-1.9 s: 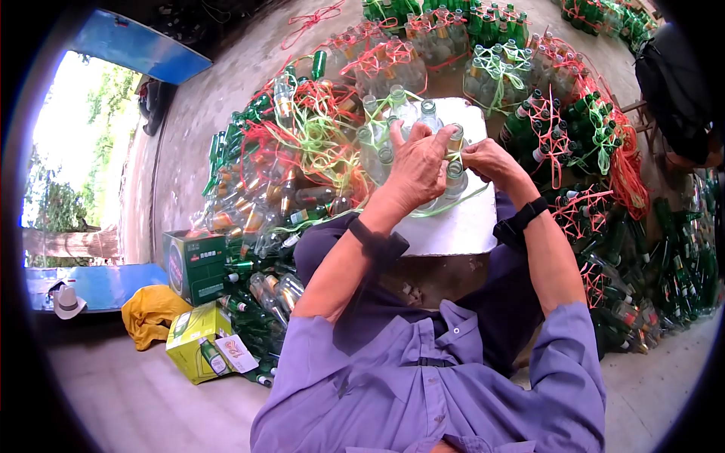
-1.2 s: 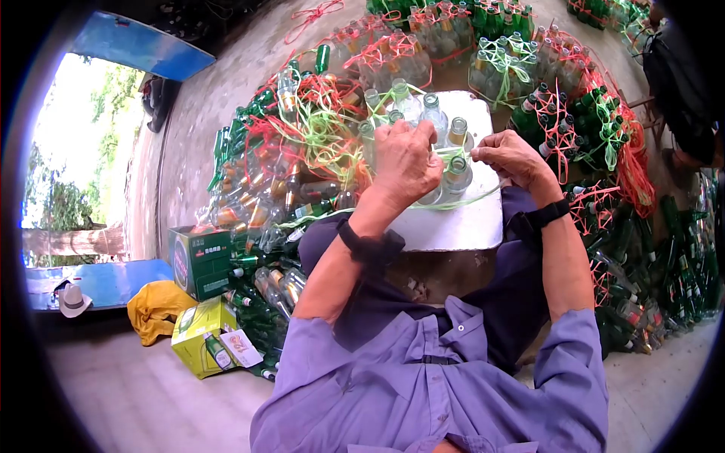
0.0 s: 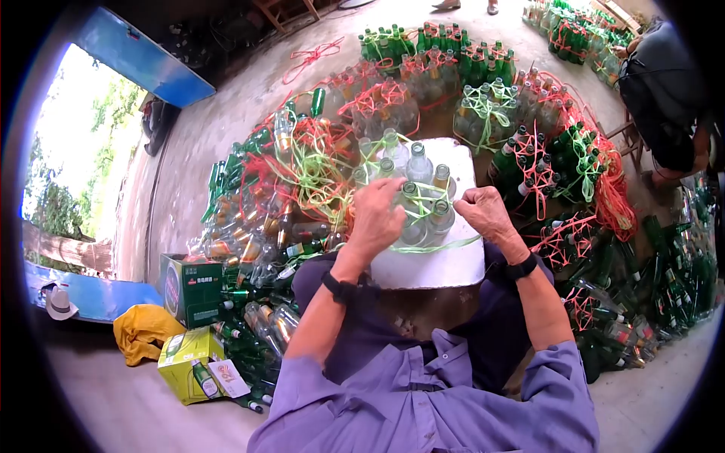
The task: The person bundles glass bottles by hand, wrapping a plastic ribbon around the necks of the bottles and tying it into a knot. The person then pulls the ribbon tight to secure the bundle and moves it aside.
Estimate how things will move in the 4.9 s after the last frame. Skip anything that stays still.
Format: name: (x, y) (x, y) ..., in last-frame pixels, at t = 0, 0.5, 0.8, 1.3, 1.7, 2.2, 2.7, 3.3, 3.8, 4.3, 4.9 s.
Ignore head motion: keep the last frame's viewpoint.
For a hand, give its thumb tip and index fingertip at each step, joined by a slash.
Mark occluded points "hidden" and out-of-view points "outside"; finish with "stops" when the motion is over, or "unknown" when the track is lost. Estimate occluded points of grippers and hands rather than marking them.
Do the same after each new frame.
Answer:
bundle of clear glass bottles: (406, 190) (401, 194) (399, 198) (393, 198) (393, 196) (394, 195) (392, 187) (393, 182) (400, 177) (389, 181) (385, 181)
light green plastic ribbon: (431, 197) (427, 204) (426, 207) (405, 221) (405, 218) (407, 215) (398, 214) (412, 216) (413, 224) (411, 219) (407, 195)
left hand: (402, 207)/(404, 181) (416, 223)/(395, 182) (406, 226)/(397, 183) (362, 223)/(348, 187) (371, 226)/(354, 194) (391, 212)/(365, 187) (371, 210)/(360, 179) (401, 193)/(398, 178) (404, 190)/(402, 176) (396, 197)/(393, 172) (392, 202)/(393, 178)
right hand: (458, 200)/(469, 209) (456, 205)/(469, 217) (455, 212)/(473, 221) (429, 230)/(443, 238) (434, 222)/(449, 229) (434, 222)/(451, 233) (419, 221)/(430, 230) (419, 221)/(428, 231) (418, 230)/(430, 241) (422, 225)/(432, 228) (411, 184)/(427, 184)

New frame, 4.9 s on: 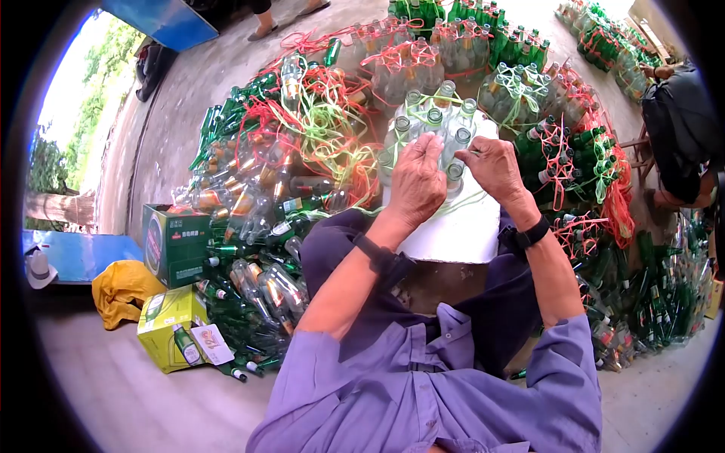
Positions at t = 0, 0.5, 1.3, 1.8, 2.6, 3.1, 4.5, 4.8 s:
bundle of clear glass bottles: (429, 142) (433, 140) (442, 144) stops
left hand: (434, 166)/(439, 140) (438, 163)/(447, 134) (442, 156)/(464, 126) (429, 158)/(428, 139) (412, 132)/(415, 129) (437, 179)/(422, 138) (402, 173)/(417, 125) (453, 171)/(447, 130)
right hand: (459, 150)/(475, 154) (466, 158)/(462, 160) (455, 159)/(462, 175) (458, 156)/(464, 172) (457, 158)/(461, 169) (465, 165)/(472, 178) (467, 162)/(477, 171) (466, 162)/(477, 171)

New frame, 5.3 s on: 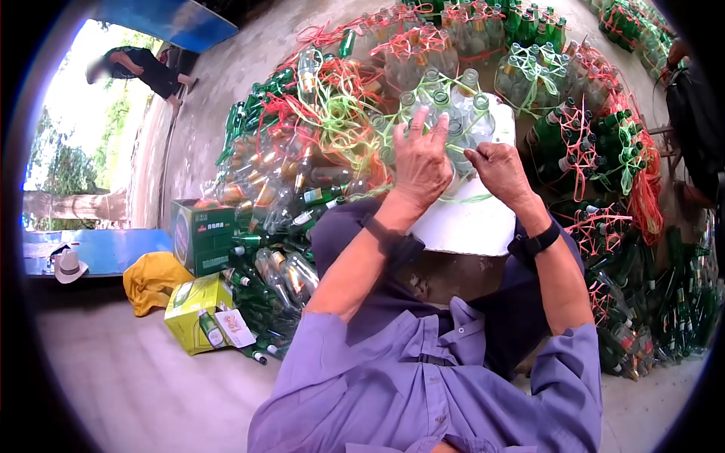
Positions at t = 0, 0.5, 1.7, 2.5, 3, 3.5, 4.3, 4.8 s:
bundle of clear glass bottles: (437, 131) (432, 131) (415, 133) (437, 127) stops
light green plastic ribbon: (458, 149) (461, 151) (456, 112) (474, 131) (467, 131) (452, 117) (457, 111) (459, 121)
left hand: (437, 149)/(443, 113) (438, 149)/(447, 113) (440, 146)/(443, 124) (480, 139)/(466, 93) (480, 130)/(474, 86) (435, 109)/(441, 90) (432, 83)/(435, 82) (438, 117)/(435, 88)
right hand: (467, 150)/(483, 159) (469, 153)/(485, 163) (462, 112)/(479, 108) (472, 128)/(478, 141) (464, 127)/(475, 141) (473, 124)/(476, 138) (474, 124)/(474, 134) (480, 137)/(487, 152)

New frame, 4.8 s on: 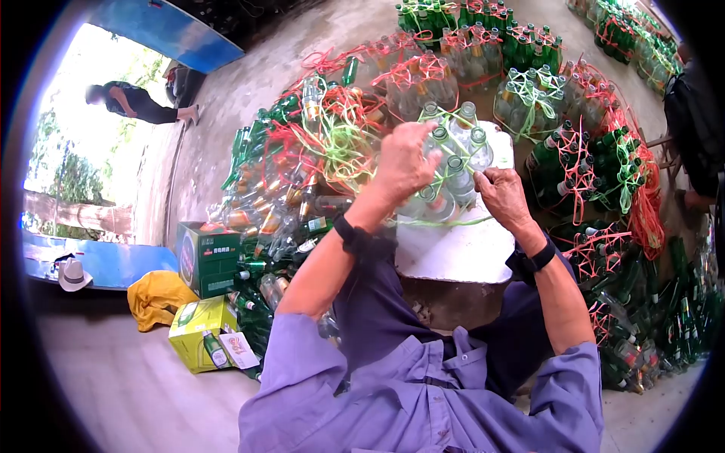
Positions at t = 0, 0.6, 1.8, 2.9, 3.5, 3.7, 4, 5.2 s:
bundle of clear glass bottles: (437, 162) (437, 167) (443, 172) (433, 181) (436, 183) (445, 173) (445, 171) (440, 168)
light green plastic ribbon: (455, 156) (468, 166) (465, 209) (400, 266) (471, 217) (471, 215) (472, 217) (487, 174)
left hand: (436, 153)/(432, 124) (435, 184)/(447, 139) (446, 229)/(444, 198) (270, 218)/(266, 231) (453, 206)/(462, 171) (455, 186)/(475, 154) stops
right hand: (477, 171)/(484, 185) (485, 179)/(496, 189) (469, 224)/(473, 240) (471, 220)/(472, 241) (477, 220)/(477, 242) (477, 221)/(476, 244) (476, 226)/(475, 249) (499, 169)/(513, 188)

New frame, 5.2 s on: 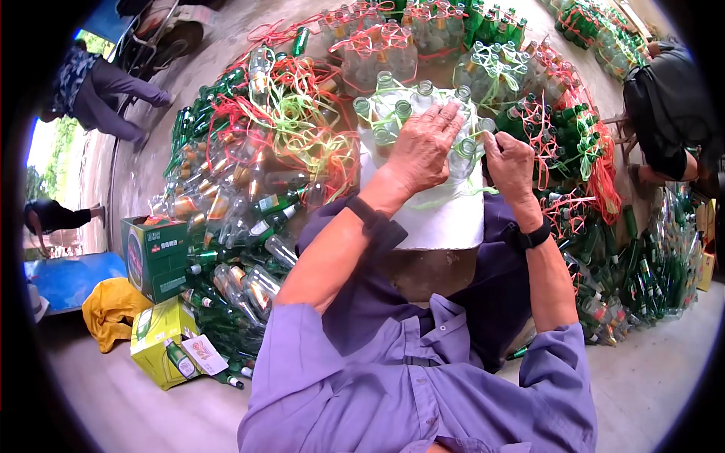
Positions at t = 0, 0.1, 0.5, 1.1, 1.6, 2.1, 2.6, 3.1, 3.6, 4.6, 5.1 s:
left hand: (440, 147)/(460, 113) (440, 148)/(462, 113) (444, 149)/(464, 115) (457, 133)/(472, 118) (451, 128)/(481, 109) (454, 128)/(481, 110) (456, 132)/(466, 118) (443, 117)/(442, 112) (436, 99)/(440, 98) (430, 112)/(436, 104) (445, 151)/(449, 102)
right hand: (485, 131)/(498, 151) (485, 135)/(494, 151) (483, 141)/(483, 153) (474, 145)/(476, 158) (463, 139)/(468, 153) (468, 138)/(473, 157) (475, 138)/(478, 155) (482, 140)/(478, 148) (480, 140)/(477, 149) (490, 154)/(488, 168) (491, 154)/(490, 168)

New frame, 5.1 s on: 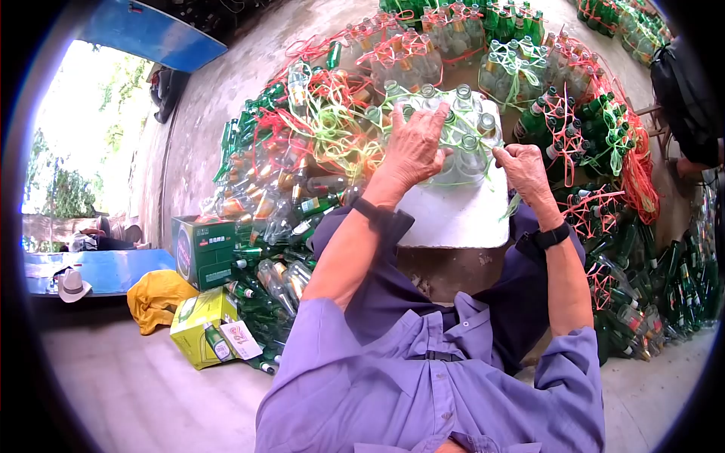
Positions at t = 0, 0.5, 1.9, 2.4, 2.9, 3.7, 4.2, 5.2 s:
light green plastic ribbon: (471, 137) (470, 149) (466, 165) (468, 166) (445, 168) (450, 177) (449, 181) (441, 192)
left hand: (450, 148)/(447, 102) (428, 139)/(453, 102) (457, 178)/(431, 128) (421, 125)/(380, 118) (413, 117)/(393, 88) (436, 115)/(415, 98) (429, 113)/(413, 97) (438, 176)/(441, 163)
right hand: (496, 148)/(499, 162) (492, 164)/(509, 180) (490, 170)/(499, 193) (484, 176)/(495, 199) (456, 192)/(479, 205) (457, 199)/(469, 210) (459, 204)/(470, 214) (439, 194)/(438, 216)

